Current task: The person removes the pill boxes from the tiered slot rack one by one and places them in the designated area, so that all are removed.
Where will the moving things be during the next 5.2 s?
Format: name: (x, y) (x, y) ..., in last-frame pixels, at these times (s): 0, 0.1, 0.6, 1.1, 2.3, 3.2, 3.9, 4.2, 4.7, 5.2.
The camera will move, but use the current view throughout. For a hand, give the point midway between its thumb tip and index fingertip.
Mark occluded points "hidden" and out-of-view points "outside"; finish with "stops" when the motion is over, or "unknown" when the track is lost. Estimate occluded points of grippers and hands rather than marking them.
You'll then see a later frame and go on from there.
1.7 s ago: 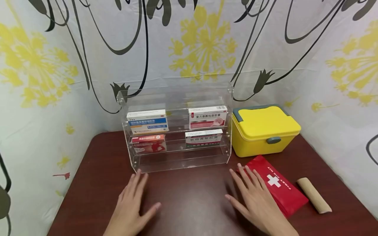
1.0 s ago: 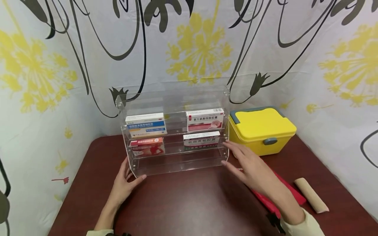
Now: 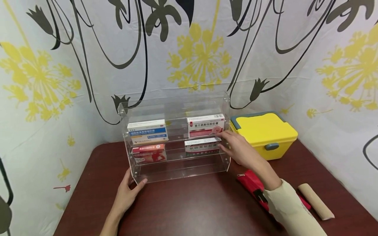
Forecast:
white, green and magenta pill box: (203, 147) (203, 147) (201, 147) (200, 147) (201, 137) (204, 153) (208, 182) (212, 189) stops
right hand: (220, 141) (220, 141) (220, 143) (220, 142) (223, 131) (227, 143) (228, 170) (229, 176) (227, 175) (226, 175)

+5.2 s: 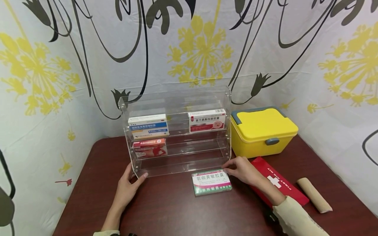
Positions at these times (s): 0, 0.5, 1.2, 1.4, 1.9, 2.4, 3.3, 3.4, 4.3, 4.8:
right hand: (226, 170) (226, 170) (226, 170) (226, 170) (228, 167) (209, 156) (170, 140) (170, 140) (162, 143) (162, 143)

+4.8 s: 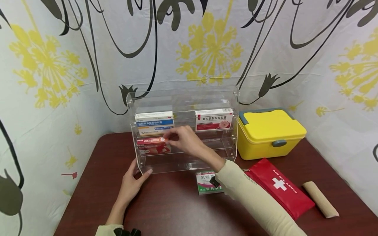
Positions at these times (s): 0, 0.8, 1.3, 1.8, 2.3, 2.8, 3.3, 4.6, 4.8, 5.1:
red and orange pill box: (154, 146) (154, 145) (156, 139) (157, 137) (160, 156) (169, 178) (170, 190) stops
right hand: (168, 141) (168, 139) (172, 134) (174, 132) (180, 148) (187, 168) (185, 178) (184, 174) stops

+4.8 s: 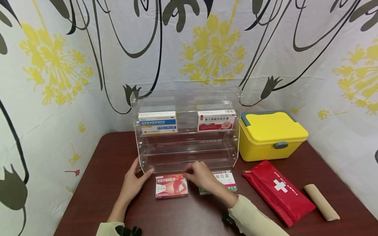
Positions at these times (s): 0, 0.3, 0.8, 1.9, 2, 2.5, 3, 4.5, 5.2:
white pill box with red band: (217, 121) (217, 121) (217, 121) (217, 121) (217, 121) (217, 121) (212, 122) (210, 118) (214, 107)
right hand: (185, 174) (186, 174) (186, 174) (230, 143) (233, 136) (237, 117) (230, 114) (230, 110) (236, 100)

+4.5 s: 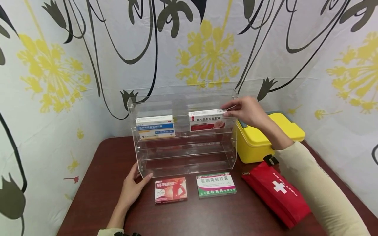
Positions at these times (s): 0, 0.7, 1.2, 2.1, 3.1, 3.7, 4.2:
white pill box with red band: (207, 121) (210, 109) (214, 112) (220, 153) (224, 207) (223, 211) (223, 210)
right hand: (226, 112) (231, 102) (237, 103) (241, 142) (242, 193) (240, 196) (238, 195)

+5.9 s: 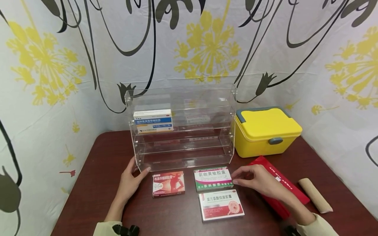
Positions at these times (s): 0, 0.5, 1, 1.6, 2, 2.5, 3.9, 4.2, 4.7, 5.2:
white and blue pill box: (153, 121) (153, 121) (153, 121) (153, 121) (153, 121) (153, 123) (154, 118) (154, 109) (154, 107) (156, 140)
right hand: (236, 180) (215, 157) (190, 130) (176, 116) (172, 114) (168, 115) (172, 110) (173, 101) (175, 99) (179, 130)

